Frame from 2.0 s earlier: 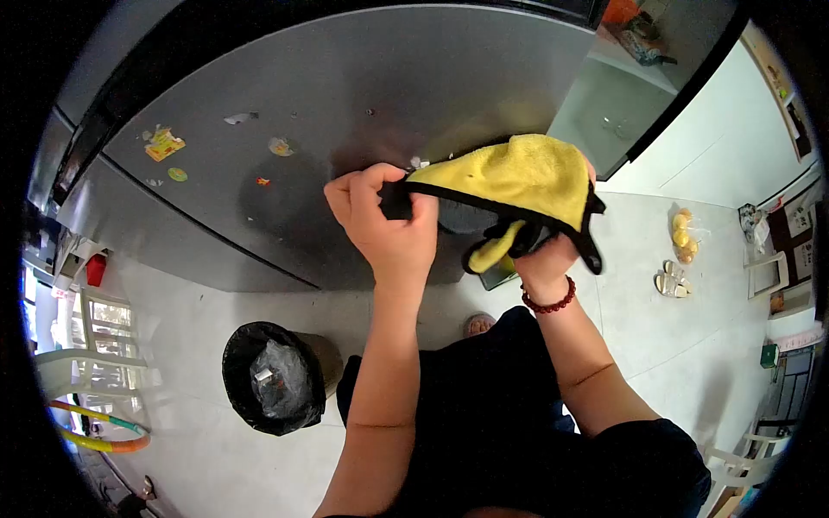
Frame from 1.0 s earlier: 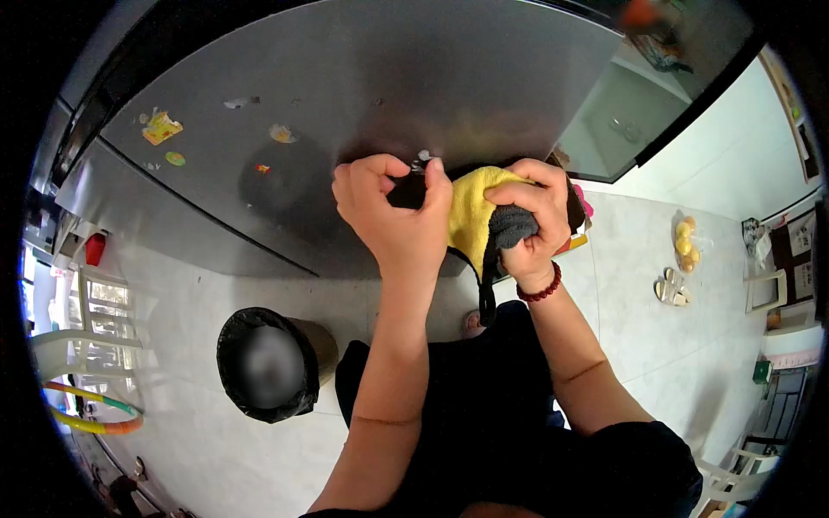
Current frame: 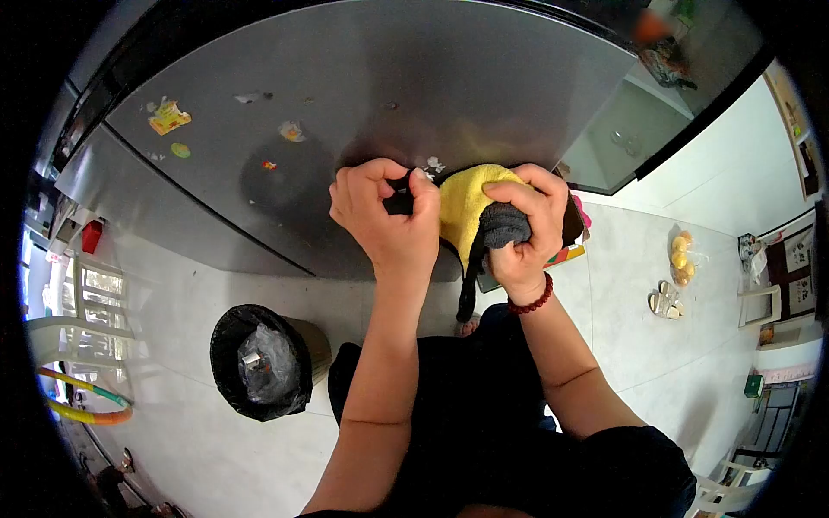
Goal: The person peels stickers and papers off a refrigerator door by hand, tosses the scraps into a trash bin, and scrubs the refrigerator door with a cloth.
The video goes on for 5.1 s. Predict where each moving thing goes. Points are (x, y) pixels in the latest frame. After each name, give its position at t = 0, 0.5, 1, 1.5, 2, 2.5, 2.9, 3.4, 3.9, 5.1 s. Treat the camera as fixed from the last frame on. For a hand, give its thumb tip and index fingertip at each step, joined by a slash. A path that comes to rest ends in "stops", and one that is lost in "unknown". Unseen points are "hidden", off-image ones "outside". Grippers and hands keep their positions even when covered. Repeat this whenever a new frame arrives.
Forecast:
yellow and dark grey cleaning cloth: (482, 214) (452, 192) (436, 214) (433, 218) (443, 165) (396, 168) (337, 213) (290, 185) (259, 155) (165, 162)
left hand: (428, 176)/(397, 171) (414, 178)/(396, 173) (384, 183)/(380, 185) (380, 181)/(376, 184) (368, 182)/(370, 183) (340, 184)/(349, 177) (341, 230)/(308, 182) (284, 183)/(266, 156) (286, 187)/(233, 137) (190, 191)/(143, 158)
right hand: (489, 216)/(492, 189) (460, 204)/(450, 163) (448, 225)/(418, 198) (453, 232)/(411, 201) (478, 167)/(438, 128) (420, 168)/(379, 144) (355, 227)/(298, 167) (328, 206)/(288, 183) (307, 194)/(267, 167) (234, 195)/(190, 162)

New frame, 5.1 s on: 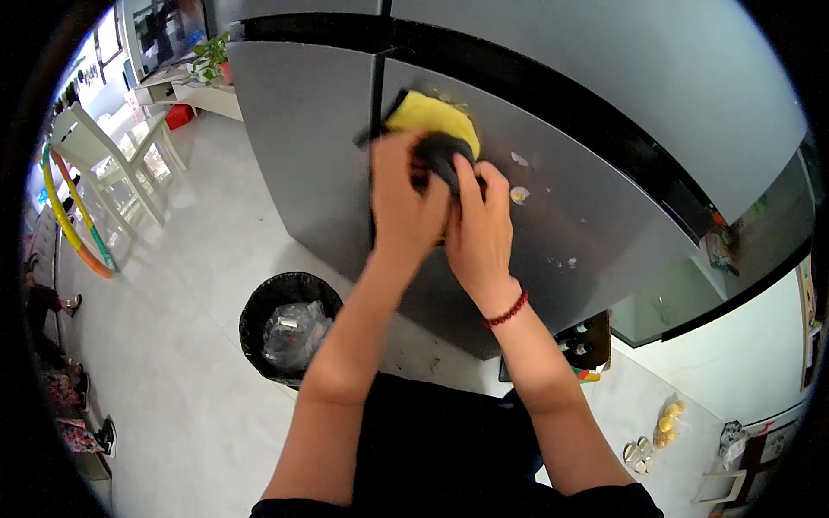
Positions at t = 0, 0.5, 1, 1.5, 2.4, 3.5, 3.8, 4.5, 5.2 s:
yellow and dark grey cleaning cloth: (434, 140) (422, 166) (441, 165) (440, 210) (466, 198) (486, 205) (483, 207) stops
left hand: (438, 175)/(420, 122) (455, 197)/(438, 149) (475, 194)/(458, 153) (468, 240)/(463, 210) (462, 167)/(456, 169) (462, 126)/(451, 119) (463, 129)/(454, 118) (457, 126)/(451, 126) (456, 116)/(447, 113)
right hand: (461, 202)/(460, 160) (491, 214)/(483, 184) (543, 209)/(538, 184) (532, 207)/(527, 192) (479, 227)/(490, 185) (500, 208)/(509, 179) stops

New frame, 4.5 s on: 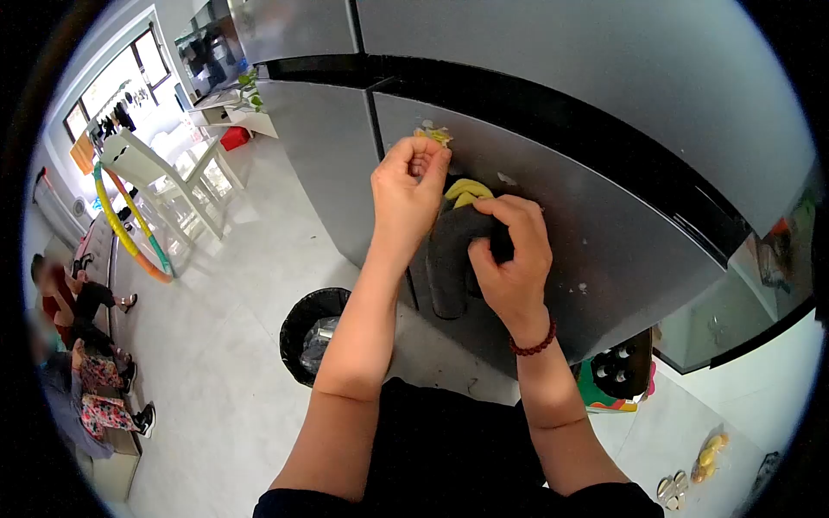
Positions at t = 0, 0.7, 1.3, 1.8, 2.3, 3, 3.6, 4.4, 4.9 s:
left hand: (444, 152)/(439, 152) (442, 141)/(433, 139) (437, 138)/(431, 136) (427, 133)/(422, 133) (435, 146)/(428, 142) (430, 138)/(421, 136) (430, 134)/(419, 134) (417, 122)/(413, 127) (408, 115)/(408, 123)

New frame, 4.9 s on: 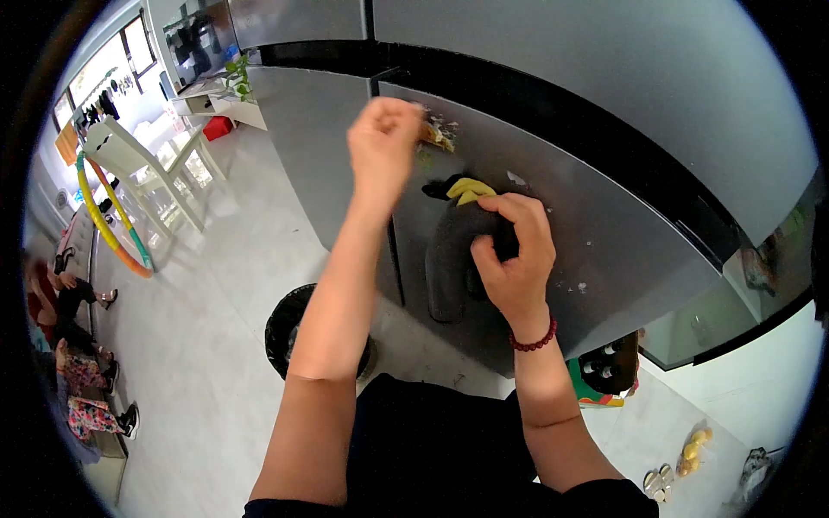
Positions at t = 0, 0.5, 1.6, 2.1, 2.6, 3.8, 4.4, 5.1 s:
left hand: (415, 108)/(414, 116) (433, 113)/(426, 122) (414, 106)/(405, 107) (436, 135)/(423, 129) (442, 146)/(430, 134) (431, 137)/(423, 132) (441, 140)/(435, 140) (435, 142)/(429, 145)

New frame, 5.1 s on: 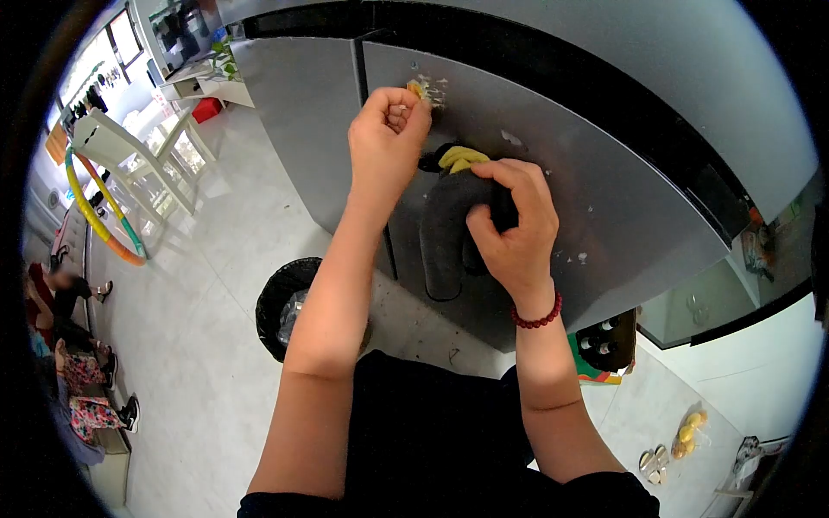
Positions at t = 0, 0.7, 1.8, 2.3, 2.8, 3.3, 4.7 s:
yellow and dark grey cleaning cloth: (455, 210) (459, 216) (454, 224) (394, 171) (363, 76) (381, 53) (571, 128)
left hand: (425, 102)/(417, 105) (409, 96)/(411, 102) (440, 215)/(426, 169) (405, 184)/(398, 160) (408, 104)/(385, 79) (401, 35)/(385, 26) (595, 156)/(601, 105)
right hand: (488, 201)/(484, 171) (495, 207)/(494, 177) (478, 212)/(484, 167) (521, 202)/(523, 173) (533, 203)/(528, 182) (518, 209)/(519, 183) (655, 311)/(659, 295)

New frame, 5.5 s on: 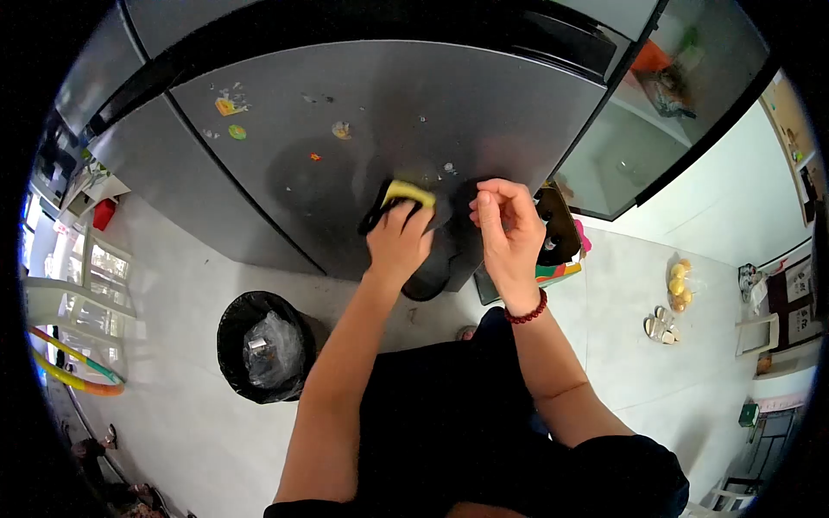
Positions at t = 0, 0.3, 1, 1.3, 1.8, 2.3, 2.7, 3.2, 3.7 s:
yellow and dark grey cleaning cloth: (412, 227) (400, 209) (394, 209) (390, 207) (389, 207) stops
left hand: (426, 225)/(426, 208) (417, 204)/(397, 186) (414, 205)/(397, 186) (414, 205)/(397, 183) (414, 206)/(398, 185) (413, 208)/(396, 186) (408, 208)/(391, 187) stops
right hand: (481, 196)/(483, 190) (462, 185)/(466, 208) (456, 176)/(456, 196) (452, 170)/(451, 191) (453, 172)/(450, 192) (452, 175)/(449, 197) (457, 180)/(452, 202) (455, 176)/(450, 199) (453, 172)/(446, 197)

